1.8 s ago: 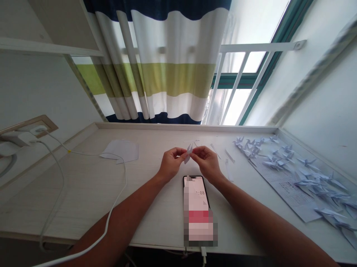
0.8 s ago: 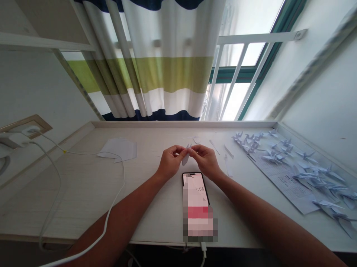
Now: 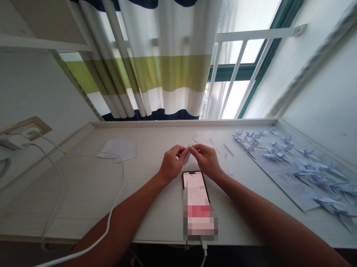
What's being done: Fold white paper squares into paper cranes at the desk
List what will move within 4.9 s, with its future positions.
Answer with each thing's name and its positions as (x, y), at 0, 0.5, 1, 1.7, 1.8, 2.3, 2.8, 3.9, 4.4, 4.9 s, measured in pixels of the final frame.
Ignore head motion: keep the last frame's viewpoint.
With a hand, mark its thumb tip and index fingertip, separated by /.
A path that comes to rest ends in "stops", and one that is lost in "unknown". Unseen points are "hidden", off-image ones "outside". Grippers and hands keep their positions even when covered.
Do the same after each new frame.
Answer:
partly folded white paper crane: (187, 155) (189, 155) (188, 156) (190, 157) (190, 156) (190, 158) (190, 156) (183, 150) (186, 153) (180, 151)
right hand: (189, 148)/(188, 151) (190, 147)/(189, 150) (193, 146)/(190, 150) (192, 147)/(191, 147) (191, 148)/(190, 147) (190, 148)/(191, 151) (192, 145)/(190, 151) (188, 152)/(187, 152) (186, 154)/(189, 155) (187, 160)/(183, 158)

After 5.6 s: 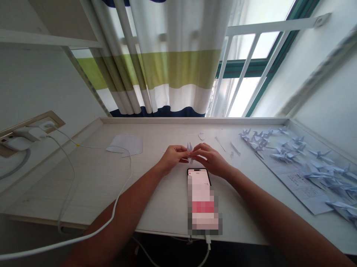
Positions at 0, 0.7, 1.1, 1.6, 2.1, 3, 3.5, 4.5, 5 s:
partly folded white paper crane: (190, 152) (194, 151) (194, 154) (193, 154) (189, 147) (192, 145) (192, 147) (192, 146) (190, 149)
left hand: (194, 151)/(191, 154) (198, 152)/(197, 155) (197, 150)/(195, 155) (197, 150)/(195, 154) (191, 144)/(190, 149) (194, 145)/(194, 146) (194, 147)/(194, 148) (194, 147)/(192, 149) (192, 145)/(191, 146)
right hand: (193, 158)/(189, 158) (195, 147)/(197, 151) (193, 148)/(194, 149) (194, 146)/(194, 153) (190, 153)/(192, 157) (192, 152)/(189, 148) (194, 152)/(193, 153) (193, 149)/(194, 150) (193, 155)/(190, 155)

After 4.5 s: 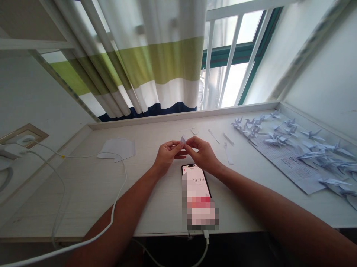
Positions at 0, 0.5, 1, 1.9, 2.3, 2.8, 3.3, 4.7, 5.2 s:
left hand: (184, 143)/(184, 145) (182, 141)/(183, 142) (186, 145)/(186, 146) (188, 144)/(185, 147) (184, 142)/(180, 141) (183, 143)/(183, 143) (184, 144)/(183, 143) (184, 143)/(180, 138) (187, 144)/(187, 145)

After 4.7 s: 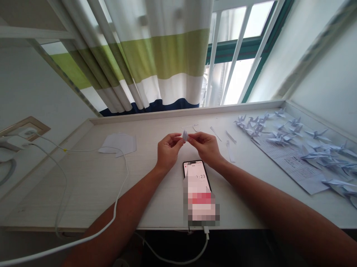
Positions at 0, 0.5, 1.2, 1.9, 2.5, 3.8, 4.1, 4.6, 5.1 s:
partly folded white paper crane: (185, 136) (185, 137) (187, 139) (187, 138) (185, 138) (184, 139) (191, 146) stops
left hand: (186, 139)/(182, 134) (189, 140)/(189, 142) (191, 141)/(189, 144) (189, 141)/(189, 143) (188, 140)/(190, 140) (188, 140)/(187, 139) (193, 149)/(190, 138) (193, 151)/(193, 138) (192, 148)/(194, 147)
right hand: (186, 139)/(187, 136) (186, 138)/(190, 137) (189, 139)/(186, 139) (186, 138)/(189, 134) (186, 139)/(189, 139) (191, 136)/(190, 139) (194, 137)/(191, 142) (196, 137)/(194, 143) (189, 142)/(192, 148)

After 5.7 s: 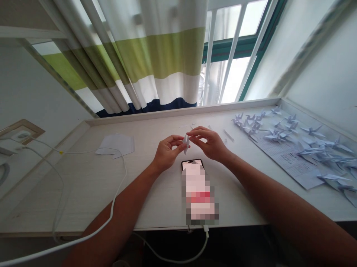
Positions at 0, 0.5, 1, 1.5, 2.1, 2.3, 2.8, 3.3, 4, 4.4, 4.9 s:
partly folded white paper crane: (186, 144) (187, 152) (188, 154) (187, 151) (186, 148) (185, 144) (184, 142) (185, 142) (183, 142) (185, 146) (184, 139)
left hand: (189, 145)/(185, 139) (187, 153)/(186, 143) (189, 156)/(188, 146) (188, 153)/(186, 145) (188, 150)/(185, 141) (187, 146)/(181, 140) (186, 143)/(182, 140) (189, 144)/(185, 141) (184, 142)/(185, 141) (188, 147)/(187, 146) (185, 141)/(182, 140)
right hand: (190, 138)/(186, 135) (191, 147)/(187, 146) (196, 140)/(196, 141) (188, 146)/(191, 153) (188, 147)/(190, 148) (186, 142)/(189, 143) (186, 139)/(187, 141) (187, 136)/(187, 139) (185, 142)/(182, 138) (187, 145)/(185, 145) (187, 139)/(184, 134)

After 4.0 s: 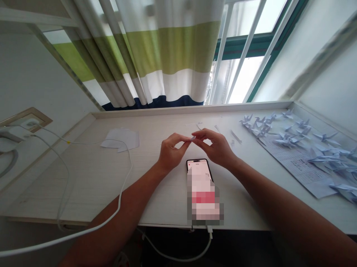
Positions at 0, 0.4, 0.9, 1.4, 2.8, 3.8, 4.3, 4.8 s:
right hand: (193, 140)/(190, 137) (194, 144)/(192, 144) (195, 137)/(192, 132) (193, 143)/(195, 148) (192, 143)/(192, 145) (194, 141)/(191, 141) stops

